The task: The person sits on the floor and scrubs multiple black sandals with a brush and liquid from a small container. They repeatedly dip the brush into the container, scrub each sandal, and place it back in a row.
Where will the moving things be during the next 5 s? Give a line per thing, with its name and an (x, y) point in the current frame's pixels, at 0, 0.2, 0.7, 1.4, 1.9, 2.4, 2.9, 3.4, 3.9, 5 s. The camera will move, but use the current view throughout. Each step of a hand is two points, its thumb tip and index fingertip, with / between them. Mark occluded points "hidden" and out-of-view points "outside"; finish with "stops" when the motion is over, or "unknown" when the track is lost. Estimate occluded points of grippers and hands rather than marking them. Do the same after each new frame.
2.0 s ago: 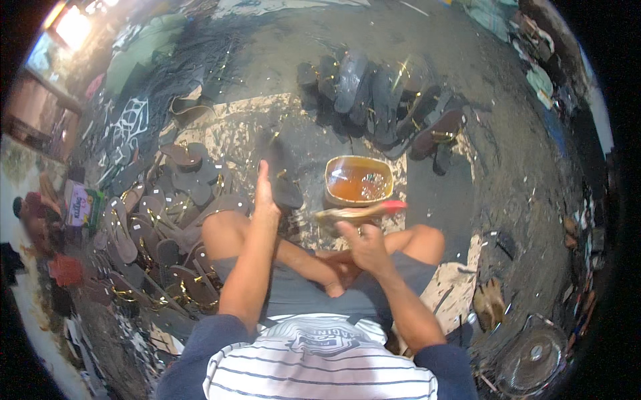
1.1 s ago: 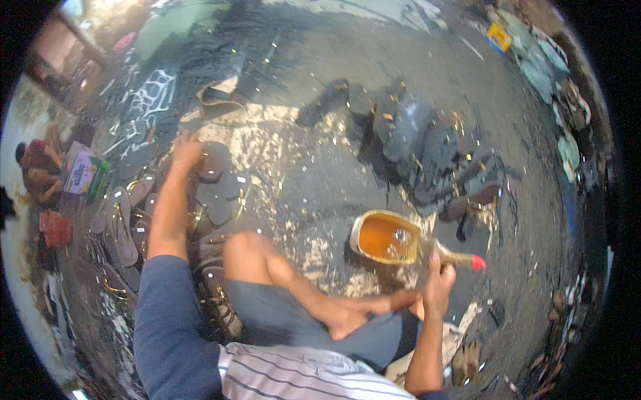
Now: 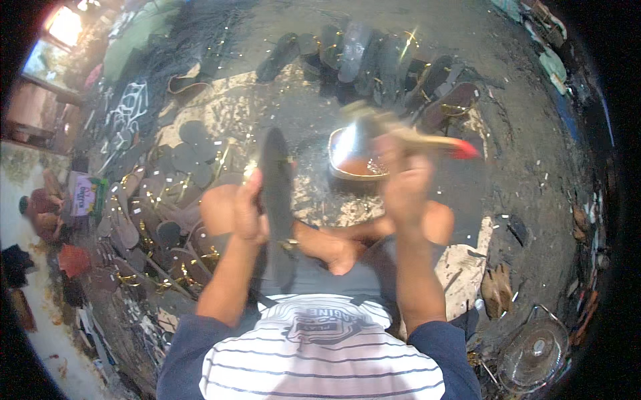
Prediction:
wooden brush with red tip: (411, 138) (326, 149) (330, 146) (361, 144) (449, 127) (323, 178) (312, 160) (423, 158) (442, 164) (453, 124)
black sandal with gold straps: (276, 205) (299, 216) (299, 216) (281, 238) (277, 161) (298, 153) (304, 154) (288, 70) stops
black sandal with gold straps: hidden hidden hidden hidden hidden hidden hidden hidden (170, 173) (228, 211)
left hand: (252, 169)/(280, 164) (258, 179)/(295, 168) (253, 180)/(294, 166) (243, 237)/(296, 217) (247, 154)/(278, 134) (261, 133)/(308, 119) (278, 141)/(319, 140) (242, 94)/(248, 95) (192, 144)/(177, 163) (250, 225)/(220, 189)
right hand: (385, 141)/(380, 139) (302, 164)/(307, 149) (304, 168)/(307, 154) (364, 154)/(369, 146) (421, 133)/(418, 129) (305, 185)/(303, 170) (304, 180)/(305, 169) (408, 165)/(405, 154) (427, 167)/(428, 168) (437, 130)/(441, 120)

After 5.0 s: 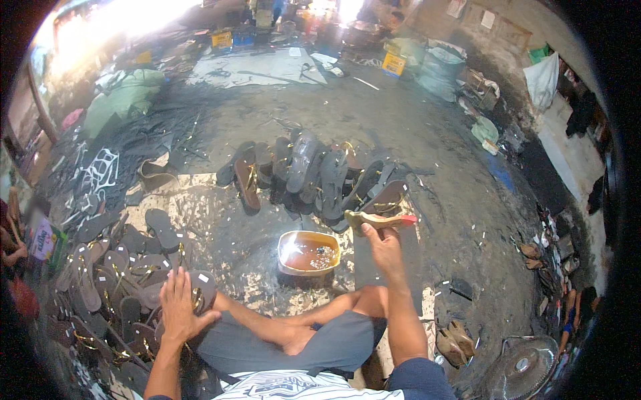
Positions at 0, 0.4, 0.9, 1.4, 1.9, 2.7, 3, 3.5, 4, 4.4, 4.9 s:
wooden brush with red tip: (379, 220) (329, 239) (274, 271) (286, 272) (301, 243) (285, 263) (277, 240) (266, 290) (370, 263) (384, 256) (326, 232)
black sandal with gold straps: (190, 295) (228, 291) (255, 299) (257, 303) (250, 326) (248, 250) (267, 262) (257, 254) (244, 178) stops
black sandal with gold straps: (162, 230) (162, 230) (162, 230) (162, 230) (162, 230) (162, 230) (162, 230) (162, 230) (162, 230) (161, 231) (159, 251)
left hand: (210, 310)/(185, 275) (202, 259)/(221, 254) (217, 270)/(250, 260) (224, 274)/(259, 267) (219, 327)/(257, 323) (219, 243)/(253, 241) (230, 249)/(263, 243) (234, 243)/(276, 247) (220, 187)/(216, 189) (165, 223)/(148, 231) (145, 250)/(146, 244)
right hand: (365, 227)/(369, 219) (308, 242)/(301, 241) (258, 285)/(257, 271) (266, 289)/(265, 275) (304, 252)/(311, 247) (269, 283)/(268, 269) (267, 257)/(265, 244) (260, 307)/(256, 292) (353, 269)/(356, 262) (372, 259)/(372, 260) (314, 238)/(318, 231)

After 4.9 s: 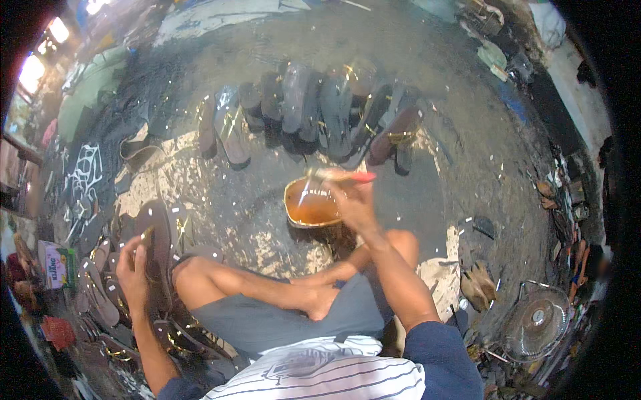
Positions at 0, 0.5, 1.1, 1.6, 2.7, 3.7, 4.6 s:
wooden brush with red tip: (340, 177) (445, 149) (288, 208) (291, 198) (351, 174) (285, 191) (406, 212)
black sandal with gold straps: (153, 245) (197, 291) (273, 295) (271, 293) (276, 315) (273, 231) (218, 128)
left hand: (140, 248)/(140, 240) (224, 301)/(196, 258) (220, 256)/(258, 235) (215, 251)/(259, 228) (242, 313)/(280, 294) (230, 213)/(273, 192) (192, 145)/(183, 144)
right hand: (327, 186)/(330, 176) (430, 151)/(428, 140) (266, 229)/(270, 209) (271, 229)/(273, 212) (333, 189)/(337, 176) (277, 235)/(270, 223) (380, 219)/(380, 210)

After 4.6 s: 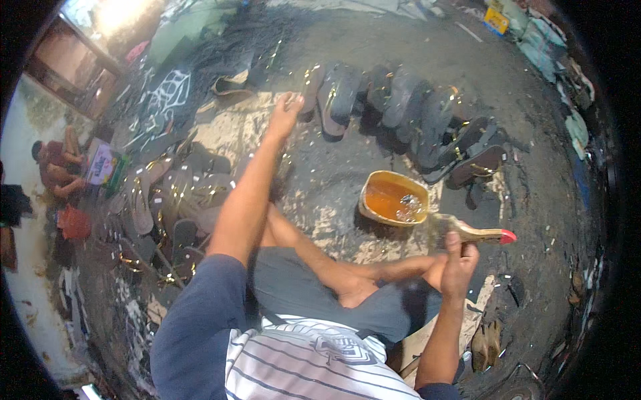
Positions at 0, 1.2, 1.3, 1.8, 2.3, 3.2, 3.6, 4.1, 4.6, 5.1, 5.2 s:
wooden brush with red tip: (466, 232) (469, 161) (388, 185) (333, 196) (337, 211) (466, 192) (369, 189) (333, 202) (489, 264) (501, 249) (495, 236)
black sandal with gold straps: hidden (255, 225) (289, 237) (297, 240) (299, 234) (293, 209) (313, 175) (326, 176) (402, 180) (475, 149) (475, 149)
left hand: (287, 101)/(276, 98) (242, 209)/(266, 185) (243, 200)/(294, 188) (251, 204)/(303, 188) (262, 196)/(313, 183) (273, 204)/(308, 203) (281, 163)/(324, 158) (301, 167)/(342, 163) (403, 149)/(420, 158) (260, 108)/(265, 121) (221, 134)/(219, 145)
right hand: (442, 229)/(443, 222) (447, 174)/(443, 164) (357, 200)/(358, 184) (309, 218)/(316, 198) (317, 219)/(324, 199) (451, 200)/(460, 194) (341, 212)/(347, 193) (334, 212)/(334, 197) (456, 257)/(463, 243) (491, 241)/(486, 239) (489, 229)/(482, 228)

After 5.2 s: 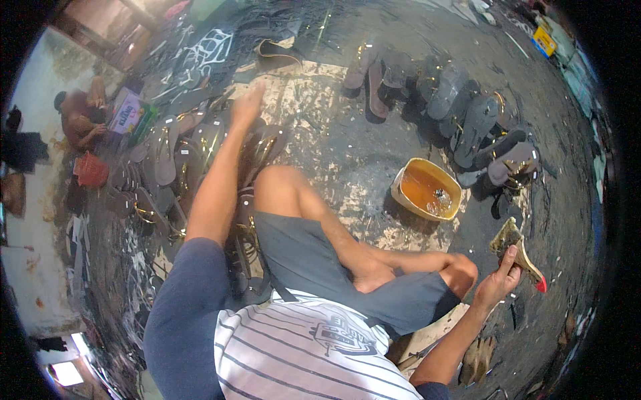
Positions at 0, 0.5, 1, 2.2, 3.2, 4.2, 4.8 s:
wooden brush with red tip: (518, 253) (432, 187) (524, 217) (433, 158) (445, 186) (428, 222) (441, 156)
black sandal with gold straps: hidden (282, 148) (292, 179) (376, 237) (408, 168) (379, 135) (410, 181)
left hand: (269, 94)/(265, 105) (274, 138)/(267, 140) (295, 192)/(285, 147) (348, 190)/(391, 198) (379, 146)/(416, 157) (365, 121)/(401, 127) (380, 144)/(419, 159)
right hand: (514, 245)/(507, 242) (433, 198)/(441, 194) (509, 218)/(513, 213) (417, 173)/(420, 167) (416, 191)/(426, 179) (389, 236)/(399, 216) (407, 183)/(413, 167)

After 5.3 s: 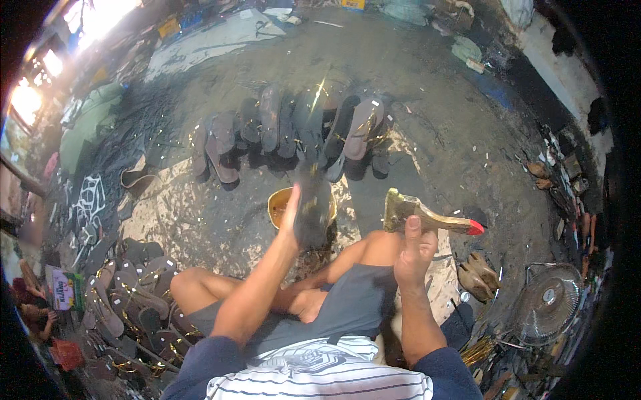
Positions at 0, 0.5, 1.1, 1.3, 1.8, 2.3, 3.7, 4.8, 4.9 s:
wooden brush with red tip: (429, 217) (395, 196) (312, 193) (314, 187) (384, 161) (267, 205) (362, 174) (270, 257) (292, 238)
black sandal with gold straps: (312, 195) (306, 130) stops
black sandal with gold straps: hidden hidden (112, 274) (173, 292) (188, 275) (258, 271) (222, 223) (242, 221) (249, 216)
left hand: (292, 176)/(324, 180) (196, 205)/(215, 215) (107, 267)/(105, 261) (170, 292)/(166, 290) (176, 265)/(179, 247) (212, 248)/(247, 232) (205, 229)/(231, 212) (216, 211)/(253, 201) (223, 201)/(251, 194)
right hand: (409, 219)/(398, 215) (385, 198)/(382, 209) (309, 202)/(317, 195) (307, 195)/(314, 185) (359, 169)/(359, 170) (248, 231)/(246, 222) (336, 189)/(334, 185) (260, 270)/(251, 256) (281, 259)/(276, 246)

